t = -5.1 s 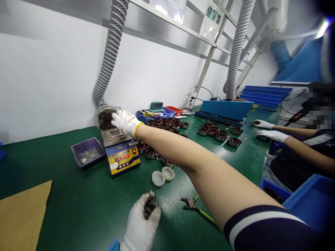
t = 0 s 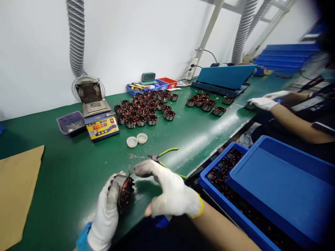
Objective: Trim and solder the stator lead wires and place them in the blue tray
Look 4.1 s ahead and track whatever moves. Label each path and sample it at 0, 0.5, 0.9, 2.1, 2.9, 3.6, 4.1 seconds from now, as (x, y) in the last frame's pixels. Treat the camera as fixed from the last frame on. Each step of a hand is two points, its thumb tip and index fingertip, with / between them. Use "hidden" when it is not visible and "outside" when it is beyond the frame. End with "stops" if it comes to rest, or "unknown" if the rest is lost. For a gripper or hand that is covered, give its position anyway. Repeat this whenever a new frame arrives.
copper-wound stator: (122, 192) (120, 208) (120, 221) (124, 225) (114, 187) (103, 195) (107, 200)
left hand: (116, 177)/(124, 174) (129, 207)/(122, 194) (125, 224)/(122, 196) (128, 206)/(127, 207) (105, 184)/(108, 175) (91, 192)/(95, 182) (97, 190)/(103, 181)
right hand: (139, 216)/(134, 175) (140, 206)/(144, 212) (158, 187)/(141, 209) (154, 243)/(148, 202) (119, 204)/(115, 200) (123, 200)/(121, 197) (122, 201)/(121, 191)

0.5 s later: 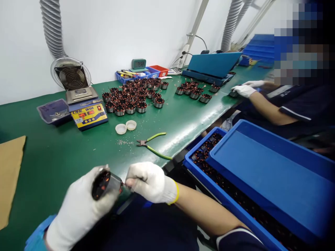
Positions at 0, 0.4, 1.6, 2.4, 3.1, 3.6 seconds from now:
copper-wound stator: (107, 187) (107, 198) (111, 201) (101, 169) (91, 178) (95, 182)
left hand: (115, 185)/(110, 175) (112, 201)/(108, 176) (116, 185)/(114, 186) (93, 168)/(95, 159) (78, 176)/(81, 166) (85, 174)/(90, 165)
right hand: (124, 183)/(129, 188) (142, 165)/(128, 187) (136, 210)/(133, 179) (104, 182)/(99, 178) (108, 179)/(107, 177) (107, 179)/(107, 171)

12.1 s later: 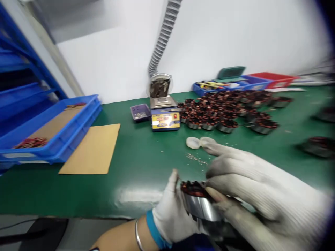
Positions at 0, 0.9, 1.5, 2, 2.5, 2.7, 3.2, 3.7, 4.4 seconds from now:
copper-wound stator: (200, 200) (214, 202) (214, 231) (216, 227) (219, 231) (221, 232) (222, 178) (211, 136) (199, 135)
right hand: (209, 191)/(205, 194) (210, 226)/(204, 183) outside/(206, 210) outside/(211, 204) outside/(214, 209) outside/(218, 213) (225, 199)/(215, 170) (207, 140)/(208, 134) (195, 136)/(201, 137)

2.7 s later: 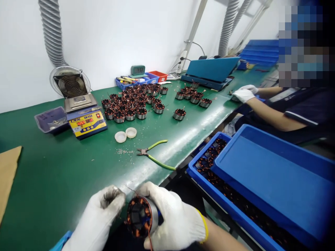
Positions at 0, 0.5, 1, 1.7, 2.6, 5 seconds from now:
copper-wound stator: (142, 217) (135, 169) (128, 131) (121, 133) (115, 108) outside
left hand: (130, 195)/(119, 207) (103, 154)/(116, 153) (122, 163)/(121, 170) (123, 167)/(126, 168) (125, 168)/(129, 166) unknown
right hand: outside/(140, 199) (136, 189)/(132, 162) (126, 135)/(128, 129) (117, 135)/(124, 133) (115, 118)/(113, 105) outside

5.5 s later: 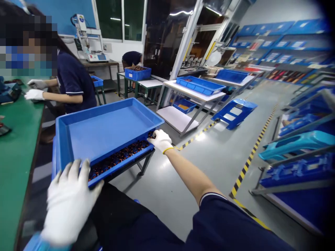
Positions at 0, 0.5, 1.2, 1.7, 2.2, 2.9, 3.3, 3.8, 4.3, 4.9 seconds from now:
copper-wound stator: (153, 137) (145, 135) hidden hidden hidden hidden hidden hidden hidden hidden
empty blue plastic tray: (105, 130) (105, 127) (106, 132) (99, 143) stops
left hand: (98, 174)/(92, 169) (99, 145)/(92, 153) (89, 167)/(76, 159) unknown
right hand: (149, 139)/(154, 138) (141, 138)/(146, 138) (135, 168)/(134, 167) outside outside unknown

